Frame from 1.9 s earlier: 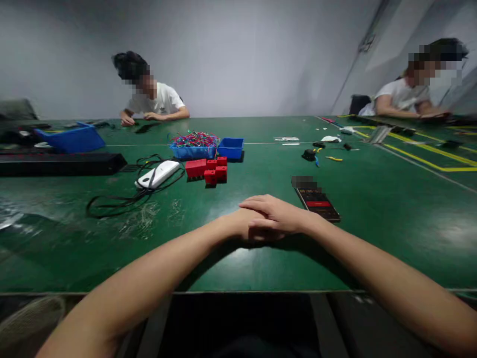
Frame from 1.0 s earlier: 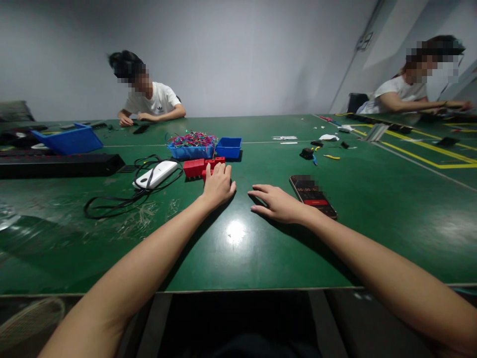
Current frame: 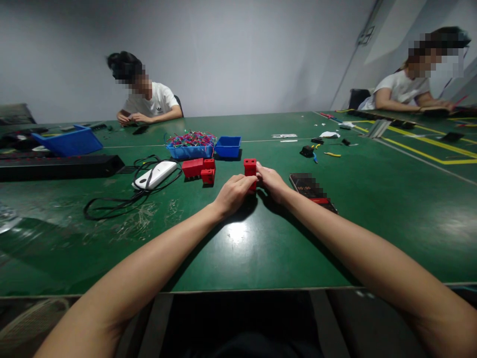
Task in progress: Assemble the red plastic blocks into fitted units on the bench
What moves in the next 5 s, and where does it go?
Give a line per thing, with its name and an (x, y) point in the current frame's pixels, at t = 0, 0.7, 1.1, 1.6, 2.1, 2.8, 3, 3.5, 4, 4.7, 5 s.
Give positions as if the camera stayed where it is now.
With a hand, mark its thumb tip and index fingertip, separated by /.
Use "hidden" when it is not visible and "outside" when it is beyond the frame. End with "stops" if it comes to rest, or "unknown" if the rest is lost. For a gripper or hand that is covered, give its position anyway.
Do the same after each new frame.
left hand: (252, 188)/(258, 181) (245, 179)/(243, 188) (249, 177)/(248, 183) (244, 176)/(247, 184) (244, 176)/(248, 183) (244, 176)/(247, 184) (245, 177)/(248, 185) (244, 178)/(248, 182) (245, 178)/(249, 183) stops
right hand: (254, 160)/(251, 173) (245, 176)/(242, 177) (245, 175)/(240, 175) (246, 175)/(242, 173) stops

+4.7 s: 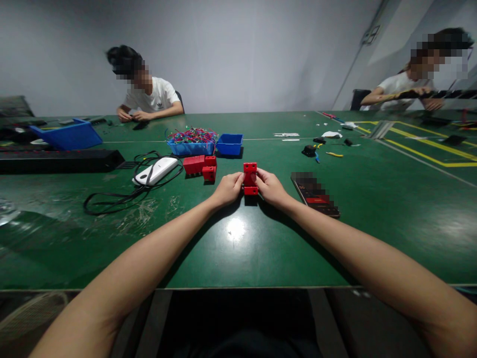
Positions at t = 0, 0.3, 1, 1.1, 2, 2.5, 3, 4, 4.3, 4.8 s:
red U-shaped plastic block: (250, 179) (251, 179) (251, 179) (251, 180) (251, 180) (244, 173) (241, 168) (252, 171) (250, 172) (246, 168)
left hand: (245, 175)/(248, 183) (247, 174)/(247, 185) (247, 174)/(250, 184) (247, 174)/(250, 183) (250, 177)/(253, 180) (241, 170)/(243, 178) (246, 169)/(242, 167) (246, 172)/(234, 173) (249, 167)/(241, 169) (247, 166)/(241, 166)
right hand: (249, 176)/(243, 172) (251, 175)/(244, 171) (251, 175)/(245, 170) (251, 175)/(245, 170) (251, 175)/(245, 171) (240, 188)/(245, 162) (245, 180)/(247, 161) (266, 168)/(264, 165) (264, 161)/(262, 164) (254, 169)/(255, 161)

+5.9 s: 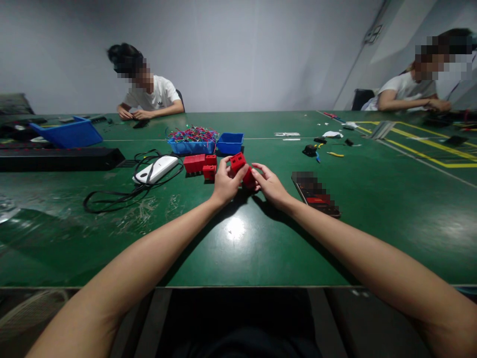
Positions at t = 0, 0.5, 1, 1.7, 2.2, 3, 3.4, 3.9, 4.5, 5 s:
red U-shaped plastic block: (242, 170) (240, 173) (242, 169) (244, 166) (248, 163) (245, 169) (243, 168) (242, 174) (241, 177) (251, 175)
left hand: (248, 167)/(237, 159) (235, 155)/(238, 170) (230, 153)/(236, 173) (228, 152)/(241, 167) (232, 155)/(240, 171) (237, 159)/(240, 173) (241, 169)/(240, 179) (249, 180)/(245, 186) (243, 165)/(237, 162) (246, 169)/(249, 180)
right hand: (249, 172)/(248, 167) (245, 184)/(244, 172) (244, 181)/(246, 172) (251, 169)/(250, 169) (261, 160)/(256, 174) (255, 167)/(253, 176) (251, 172)/(252, 183) (241, 186)/(249, 193) (245, 178)/(244, 188) (248, 173)/(249, 178)

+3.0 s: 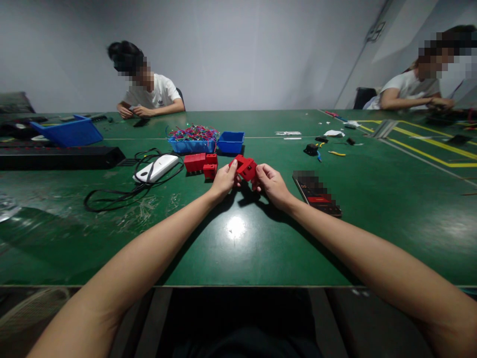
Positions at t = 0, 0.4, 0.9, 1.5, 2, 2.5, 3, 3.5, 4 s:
red U-shaped plastic block: (246, 168) (244, 167) (242, 173) (241, 175) (252, 174) stops
left hand: (237, 157)/(241, 172) (242, 167)/(241, 178) (250, 179)/(245, 185) (244, 164)/(238, 161) (247, 168)/(249, 179) stops
right hand: (256, 166)/(254, 175) (251, 171)/(253, 182) (242, 185)/(250, 192) (246, 177)/(245, 187) (249, 172)/(250, 177) stops

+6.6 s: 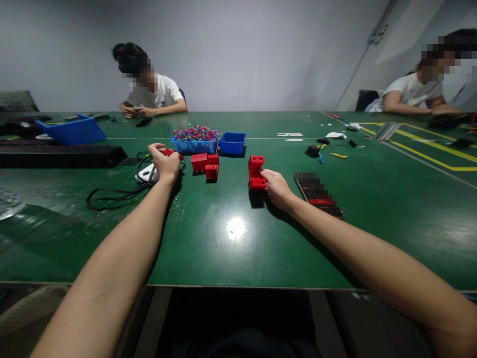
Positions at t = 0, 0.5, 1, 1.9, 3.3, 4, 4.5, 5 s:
red U-shaped plastic block: (256, 174) (254, 176) (256, 178) (253, 183) (246, 175) stops
flat red rectangular plastic block: (169, 153) (195, 146) (245, 174) (251, 171) (259, 170) (267, 173) stops
left hand: (176, 157)/(163, 147) (201, 153)/(192, 136) (243, 184)/(244, 168) (258, 195)/(253, 161) (254, 188)/(247, 161) stops
right hand: (256, 170)/(258, 176) (250, 175)/(253, 179) (252, 176)/(253, 179) (255, 170)/(255, 173) (258, 174)/(261, 164) (262, 175)/(268, 168) stops

